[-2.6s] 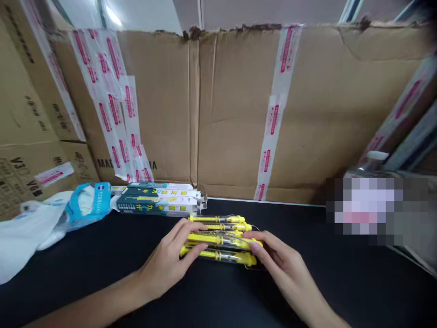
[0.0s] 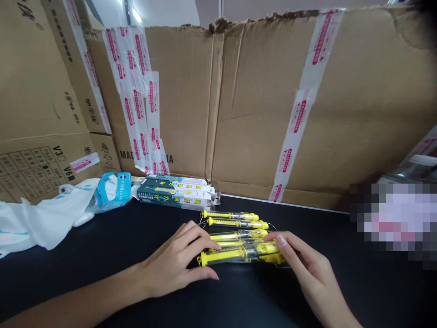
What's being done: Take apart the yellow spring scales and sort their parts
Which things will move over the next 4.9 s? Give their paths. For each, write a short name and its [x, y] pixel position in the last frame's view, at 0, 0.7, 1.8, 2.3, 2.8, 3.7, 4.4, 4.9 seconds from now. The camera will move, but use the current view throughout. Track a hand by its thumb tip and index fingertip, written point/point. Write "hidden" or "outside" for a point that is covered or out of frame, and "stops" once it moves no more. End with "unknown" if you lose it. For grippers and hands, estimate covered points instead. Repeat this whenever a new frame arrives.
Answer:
yellow spring scale with clear tube: [238, 253] [235, 249] [232, 252] [230, 248] [228, 242] stops
metal wire hanging loop: hidden hidden [249, 244] [245, 238] [237, 240] [240, 244] [244, 248] [242, 243]
yellow flanged end cap: [270, 248] [269, 250] [263, 251] [259, 251] [256, 245] [254, 249] [255, 251] [253, 247]
left hand: [218, 278]/[221, 252] [210, 250]/[216, 246] [210, 259]/[209, 249] [210, 249]/[210, 241] [209, 245]/[210, 238] [209, 246]/[207, 238] [207, 248]/[206, 241] [207, 244]/[206, 236]
right hand: [277, 241]/[264, 240] [274, 245]/[267, 244] [274, 252]/[266, 257] [271, 251]/[262, 248] [267, 252]/[263, 247] [264, 255]/[267, 262] unknown

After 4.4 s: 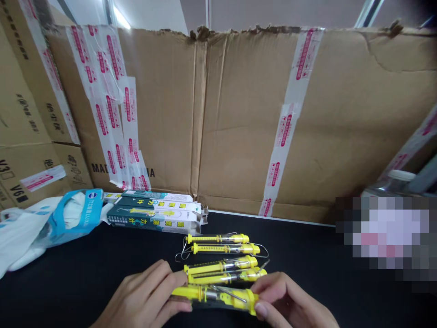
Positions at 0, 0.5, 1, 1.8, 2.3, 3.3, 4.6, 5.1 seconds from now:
yellow spring scale with clear tube: [210, 294] [211, 288] [210, 293] [209, 289] [208, 283] [209, 295] [207, 299] [212, 303]
small yellow adjusting nut: hidden [256, 293] [260, 298] [259, 298] [273, 265] [282, 262] stops
metal wire hanging loop: [232, 295] [231, 287] [232, 289] [229, 285] [223, 276] [231, 293] [229, 295] [229, 300]
yellow flanged end cap: [247, 301] [244, 292] [248, 297] [246, 295] [244, 286] [248, 302] [251, 305] [252, 299]
left hand: [186, 302]/[187, 286] [186, 295]/[187, 278] [186, 301]/[185, 283] [188, 297]/[187, 280] [187, 296]/[186, 280] [187, 302]/[189, 287] [189, 308]/[189, 287] [193, 321]/[189, 299]

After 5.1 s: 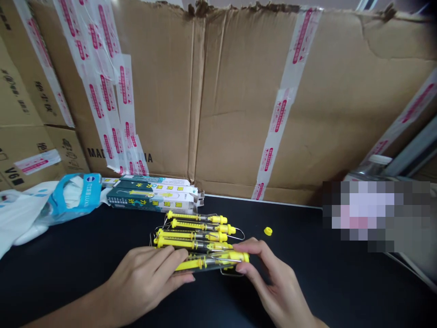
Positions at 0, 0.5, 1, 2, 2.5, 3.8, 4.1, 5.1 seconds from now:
yellow spring scale with clear tube: [207, 262] [201, 260] [200, 268] [201, 257] [201, 259] [204, 256] [201, 255] [204, 260]
metal wire hanging loop: [222, 260] [217, 254] [225, 263] [254, 255] [243, 263] [252, 254] [247, 257] [248, 266]
yellow flanged end cap: [242, 258] [237, 250] [236, 250] [234, 251] [236, 247] [240, 258] stops
left hand: [190, 274]/[187, 261] [185, 266]/[184, 262] [190, 278]/[191, 265] [187, 265]/[190, 253] [176, 264]/[190, 255] [181, 254]/[182, 250] [185, 260]/[184, 243] [189, 265]/[189, 252]
right hand: [241, 262]/[235, 253] [239, 265]/[225, 264] [236, 264]/[230, 268] [245, 254]/[241, 265] [236, 256]/[244, 282] [244, 263]/[247, 240] [238, 265]/[242, 261] [234, 265]/[251, 287]

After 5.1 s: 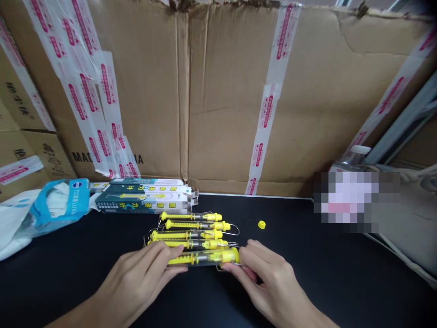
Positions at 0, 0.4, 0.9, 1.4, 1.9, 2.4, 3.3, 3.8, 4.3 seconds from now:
small yellow adjusting nut: [262, 224] [262, 224] [262, 224] [262, 224] [262, 224] [262, 224] [262, 224] [261, 224] [247, 225]
metal wire hanging loop: [242, 261] [243, 265] [241, 266] [240, 266] [240, 267] [244, 277] [281, 226] [280, 238] [280, 238]
yellow flanged end cap: [231, 256] [233, 261] [233, 262] [233, 263] [234, 266] [230, 251] [233, 248] [233, 252] [234, 258]
left hand: [183, 265]/[183, 252] [180, 271]/[180, 257] [176, 273]/[180, 256] [177, 274]/[179, 257] [180, 277]/[180, 258] [185, 275]/[178, 267] [185, 268]/[177, 268] [187, 270]/[179, 266] [186, 271]/[181, 266]
right hand: [228, 261]/[246, 281] [229, 265]/[251, 292] [230, 267]/[252, 297] [230, 269]/[251, 301] [232, 270]/[250, 301] [235, 265]/[265, 308] [280, 230]/[283, 236] [266, 218]/[266, 222] [250, 227]/[239, 217]

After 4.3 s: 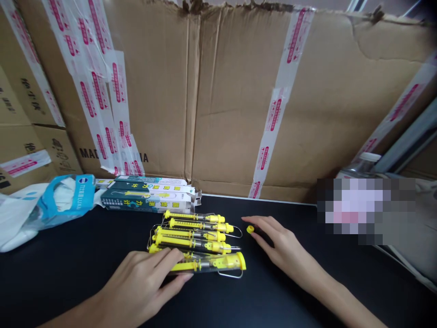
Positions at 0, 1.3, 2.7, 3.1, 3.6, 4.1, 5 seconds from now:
yellow spring scale with clear tube: [203, 264] [200, 256] [200, 259] [201, 260] [201, 263] [203, 267] [200, 273]
yellow flanged end cap: [238, 261] [244, 267] [281, 242] [275, 225] [264, 226] [263, 219] [221, 232]
left hand: [190, 272]/[184, 267] [185, 265]/[181, 262] [188, 268]/[182, 265] [188, 271]/[183, 266] [188, 271]/[183, 266] [187, 272]/[186, 267] [185, 271]/[178, 258]
right hand: [253, 231]/[243, 220] [239, 256]/[234, 256] [272, 239]/[256, 222] [269, 222]/[266, 224] [264, 225]/[261, 224] [261, 222]/[261, 218] [221, 227]/[218, 230]

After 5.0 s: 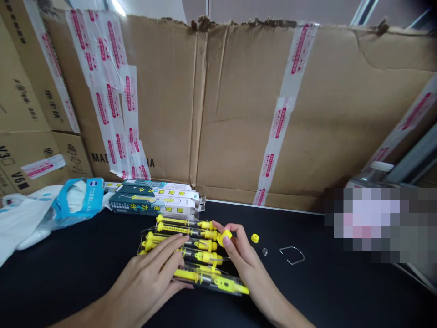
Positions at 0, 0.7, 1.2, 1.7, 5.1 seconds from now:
yellow spring scale with clear tube: [203, 279] [194, 257] [203, 266] [220, 251] hidden
yellow flanged end cap: [225, 238] [236, 227] stops
left hand: [189, 275]/[182, 262] [184, 260]/[176, 249] [191, 271]/[184, 262] [187, 269]/[191, 256] unknown
right hand: [225, 233]/[222, 235] [236, 226]/[232, 220] [233, 274]/[225, 255] [262, 236]/[252, 238] unknown

